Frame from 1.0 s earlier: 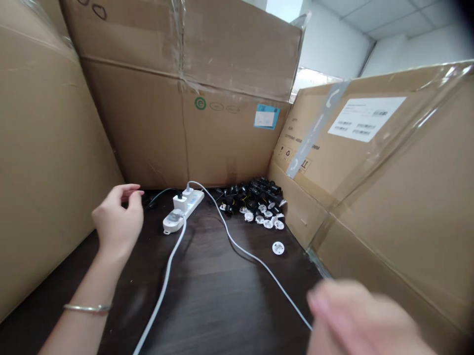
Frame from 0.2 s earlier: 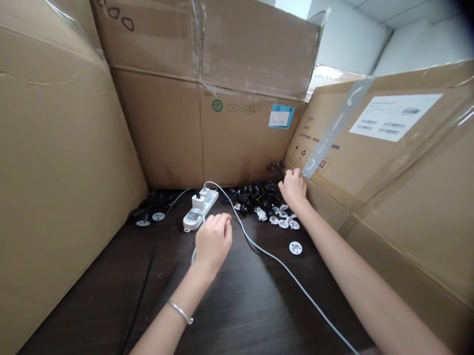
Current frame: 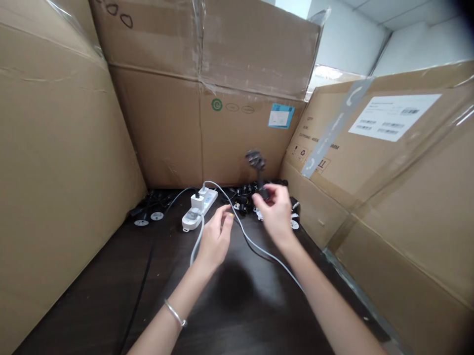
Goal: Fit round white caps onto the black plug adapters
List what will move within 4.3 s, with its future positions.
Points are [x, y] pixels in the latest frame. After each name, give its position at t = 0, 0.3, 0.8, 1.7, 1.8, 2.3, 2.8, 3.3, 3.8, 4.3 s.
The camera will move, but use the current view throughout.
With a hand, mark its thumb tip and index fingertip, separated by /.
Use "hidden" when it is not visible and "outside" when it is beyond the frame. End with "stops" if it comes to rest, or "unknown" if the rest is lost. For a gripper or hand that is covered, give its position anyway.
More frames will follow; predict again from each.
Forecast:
black plug adapter: [261, 187] [233, 226] [230, 228] [235, 222] [235, 223] [236, 220] [239, 224] [240, 225] [240, 223] [241, 228]
round white cap: [296, 247] [296, 247] [296, 250] [262, 233] [261, 233] [255, 229] [247, 226] [248, 227] [241, 229] [239, 227]
left hand: [230, 215]/[232, 208] [235, 220]/[230, 211] [227, 214]/[229, 219] [230, 218]/[234, 216] [230, 219]/[234, 217] [234, 218]/[236, 216] [245, 230]/[241, 218] [243, 225]/[243, 213] [248, 234]/[243, 216] [248, 231]/[245, 218]
right hand: [259, 193]/[265, 187] [229, 235]/[230, 224] [279, 243]/[287, 236] [258, 232]/[262, 227] [260, 227]/[260, 229] [254, 225]/[253, 220] [248, 223]/[251, 223] [248, 222]/[253, 225] [244, 226]/[243, 223] [243, 224]/[242, 220]

